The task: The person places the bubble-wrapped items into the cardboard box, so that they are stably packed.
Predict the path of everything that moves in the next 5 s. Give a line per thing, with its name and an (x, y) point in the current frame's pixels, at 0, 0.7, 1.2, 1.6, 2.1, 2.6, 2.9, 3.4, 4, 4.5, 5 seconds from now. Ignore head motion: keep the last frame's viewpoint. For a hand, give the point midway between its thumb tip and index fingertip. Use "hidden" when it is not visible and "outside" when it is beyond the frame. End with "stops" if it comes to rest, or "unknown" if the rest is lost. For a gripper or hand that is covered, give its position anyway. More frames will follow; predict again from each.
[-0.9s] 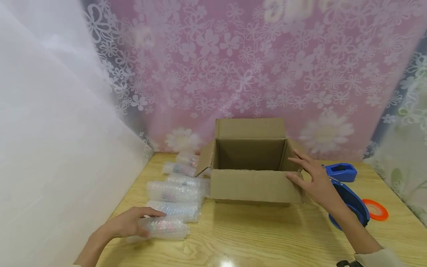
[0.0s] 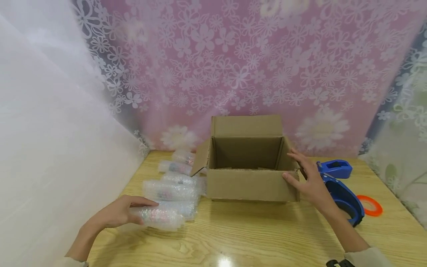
bubble-wrapped bottle with pink and green print: (155, 217) (156, 166) (184, 149) (217, 141) (245, 148) (252, 158) (251, 159) (249, 163) hidden hidden hidden
left hand: (157, 212) (152, 168) (182, 147) (214, 140) (243, 146) (252, 156) (251, 158) (251, 163) (250, 157) (242, 154) (205, 153)

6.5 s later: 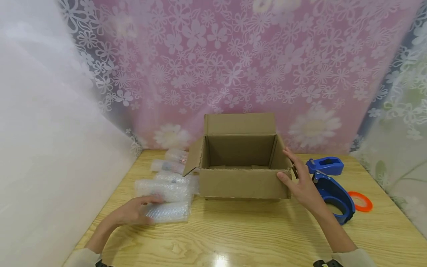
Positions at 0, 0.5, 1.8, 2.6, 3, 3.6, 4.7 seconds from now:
bubble-wrapped pale blue item: (161, 212) (160, 214) (187, 140) (234, 138) (245, 147) (244, 149) hidden
left hand: (165, 211) (164, 212) (185, 144) (232, 140) (244, 148) (244, 151) (241, 149)

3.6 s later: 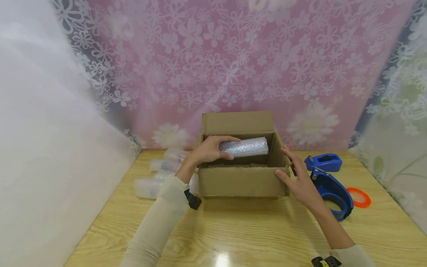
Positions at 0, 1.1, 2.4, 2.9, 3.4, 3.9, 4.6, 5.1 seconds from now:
long bubble-wrapped white roll: (149, 188) (149, 188) (149, 188) (149, 188) (149, 188) (166, 202) (157, 185) (150, 159)
left hand: (242, 150) (239, 148) (193, 148) (173, 163) (165, 181) (163, 196) (150, 184) (147, 159)

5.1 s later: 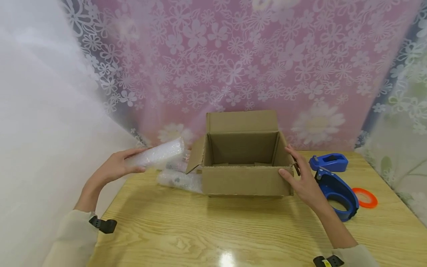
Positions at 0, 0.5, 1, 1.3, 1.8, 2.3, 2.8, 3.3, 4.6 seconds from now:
long bubble-wrapped white roll: (155, 155) (187, 143) (220, 136) (237, 140) (249, 149) (249, 152) (248, 157) (242, 163) (242, 163)
left hand: (153, 158) (180, 144) (214, 138) (231, 141) (244, 148) (244, 152) (244, 155) (244, 153) (214, 150)

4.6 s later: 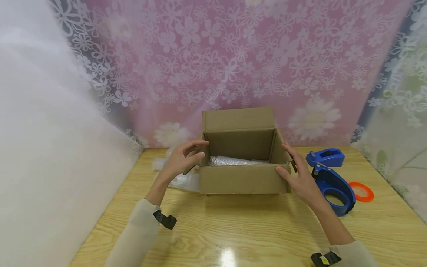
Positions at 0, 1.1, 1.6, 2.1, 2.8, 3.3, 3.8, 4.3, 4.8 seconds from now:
bubble-wrapped white item with green mark: (180, 181) (180, 181) (177, 180) (178, 181) (176, 184) (163, 171) (162, 152) (190, 140) (218, 135)
left hand: (210, 149) (180, 170) (182, 178) (185, 181) (175, 183) (161, 172) (159, 154) (185, 143) (212, 137)

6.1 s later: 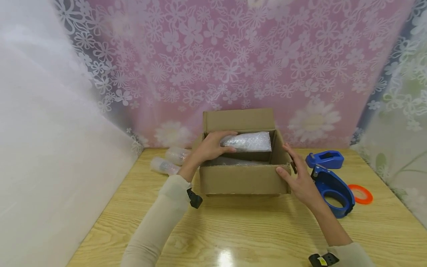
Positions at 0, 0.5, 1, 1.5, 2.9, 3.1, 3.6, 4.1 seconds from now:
bubble-wrapped white item with green mark: (246, 142) (245, 145) (241, 155) stops
small bubble-wrapped item with blue and pink label: (167, 168) (167, 168) (167, 168) (167, 168) (167, 168) (167, 168) (175, 171) (174, 173)
left hand: (241, 142) (240, 143) (239, 143) (232, 135) (180, 152) (176, 157) (174, 164) (174, 169)

